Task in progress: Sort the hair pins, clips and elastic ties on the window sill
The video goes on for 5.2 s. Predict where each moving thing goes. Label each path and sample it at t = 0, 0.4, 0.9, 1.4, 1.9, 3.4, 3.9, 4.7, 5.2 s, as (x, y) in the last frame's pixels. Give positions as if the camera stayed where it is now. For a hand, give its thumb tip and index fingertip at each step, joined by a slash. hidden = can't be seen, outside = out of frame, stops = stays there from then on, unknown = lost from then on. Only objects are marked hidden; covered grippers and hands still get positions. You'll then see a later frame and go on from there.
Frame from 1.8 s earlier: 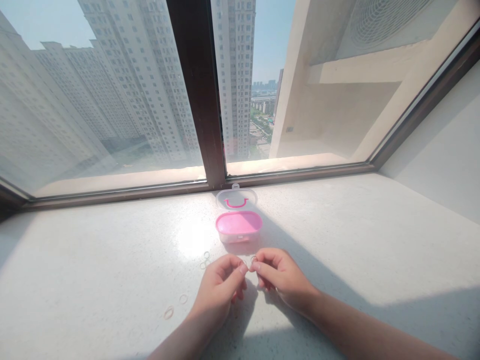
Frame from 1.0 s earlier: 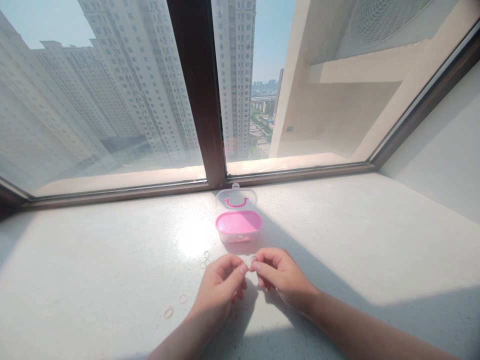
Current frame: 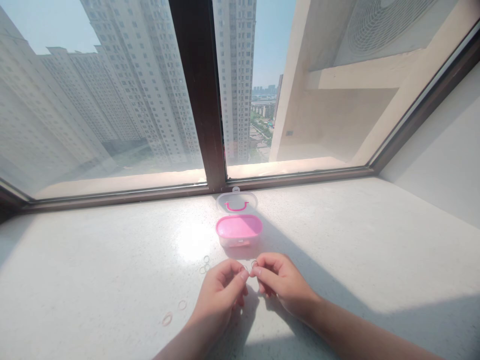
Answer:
dark elastic hair ties: (253, 265) (253, 265) (254, 266) (254, 267) (254, 267) (254, 267) (254, 270) (254, 280) (253, 279)
left hand: (251, 269)/(246, 283) (251, 270)/(247, 283) (251, 270)/(247, 284) (251, 270)/(246, 284) (251, 270)/(246, 283) (251, 270)/(246, 283) (251, 269)/(246, 284) (254, 287)/(254, 299) (252, 286)/(251, 295)
right hand: (250, 270)/(256, 279) (251, 271)/(256, 280) (251, 272)/(256, 280) (251, 272)/(256, 280) (251, 272)/(255, 280) (251, 271)/(256, 281) (251, 274)/(256, 282) (257, 280)/(265, 296) (256, 283)/(270, 294)

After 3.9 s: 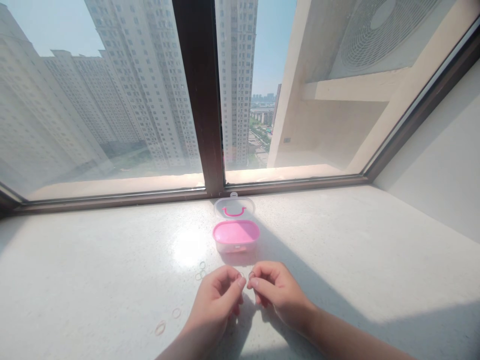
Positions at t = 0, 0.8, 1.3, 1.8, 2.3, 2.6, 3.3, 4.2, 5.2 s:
dark elastic hair ties: (250, 277) (250, 288) (249, 286) (247, 284) (247, 282) (247, 282) (244, 288) (259, 271) (251, 223)
left hand: (247, 276)/(242, 292) (250, 295)/(250, 308) (248, 293)/(247, 303) (249, 291)/(248, 299) (247, 285)/(245, 292) (247, 285)/(247, 287) (247, 286)/(243, 289) (239, 274)/(246, 280) (239, 265)/(247, 280)
right hand: (247, 281)/(252, 290) (253, 288)/(261, 305) (252, 290)/(266, 303) (249, 286)/(243, 285) (247, 288)/(250, 287) (243, 289)/(250, 288) (246, 295)/(239, 284) (257, 277)/(256, 272) (251, 225)/(252, 224)

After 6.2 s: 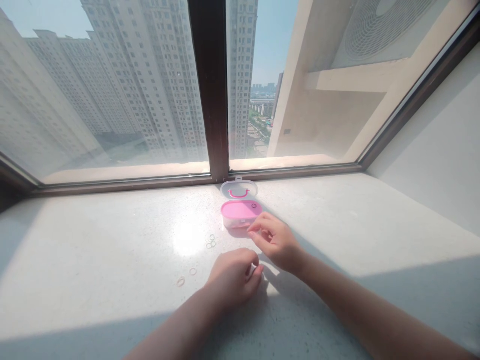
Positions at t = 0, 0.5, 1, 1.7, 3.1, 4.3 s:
light green elastic hair ties: (211, 242) (211, 242) (217, 240) (246, 248) stops
left hand: (257, 267)/(254, 275) (211, 238)/(211, 234) (210, 241)/(215, 248) (238, 249)/(242, 246) (244, 245)/(244, 247) (247, 245)/(243, 255)
right hand: (253, 234)/(250, 236) (241, 265)/(242, 268) (245, 270)/(244, 273) (245, 262)/(241, 260) (249, 245)/(249, 255) (248, 248)/(253, 256)

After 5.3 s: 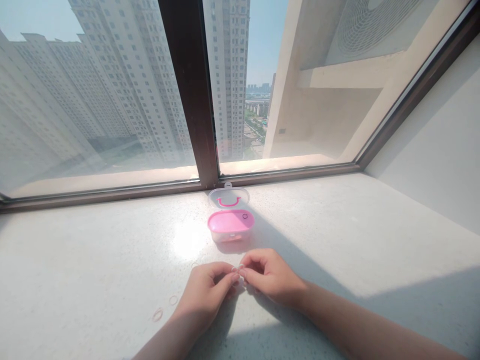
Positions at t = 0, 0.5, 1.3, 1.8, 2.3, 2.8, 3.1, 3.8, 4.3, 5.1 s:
left hand: (240, 272)/(242, 285) (238, 263)/(235, 277) (240, 265)/(236, 280) stops

